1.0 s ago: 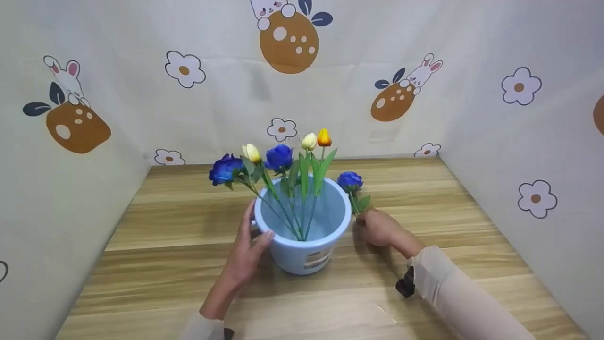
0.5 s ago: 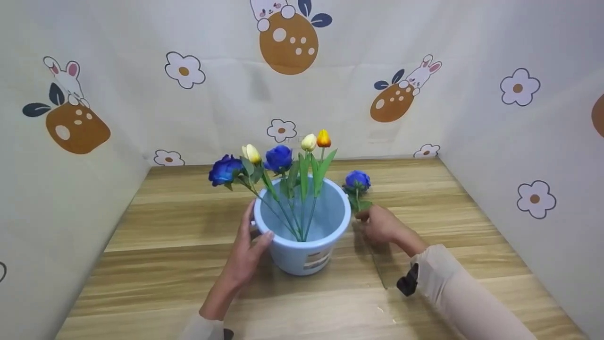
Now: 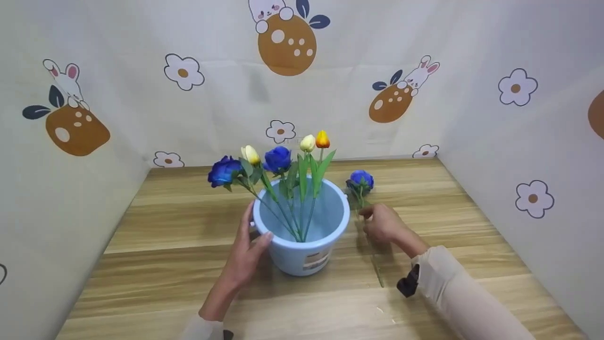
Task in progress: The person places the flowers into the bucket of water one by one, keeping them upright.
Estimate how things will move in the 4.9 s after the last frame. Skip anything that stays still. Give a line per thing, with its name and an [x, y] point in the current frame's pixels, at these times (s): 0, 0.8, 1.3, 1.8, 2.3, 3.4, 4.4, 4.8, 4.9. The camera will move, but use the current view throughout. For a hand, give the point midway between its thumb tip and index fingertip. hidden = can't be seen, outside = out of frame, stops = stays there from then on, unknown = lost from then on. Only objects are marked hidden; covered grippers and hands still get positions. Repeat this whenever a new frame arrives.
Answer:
blue artificial rose: [361, 200] [367, 184] [374, 162] [374, 151] [374, 135] [346, 153] [341, 164] [344, 173] [343, 174]
right hand: [359, 223] [363, 206] [365, 183] [365, 169] [359, 159] [326, 188] [323, 198] [323, 204] [323, 206]

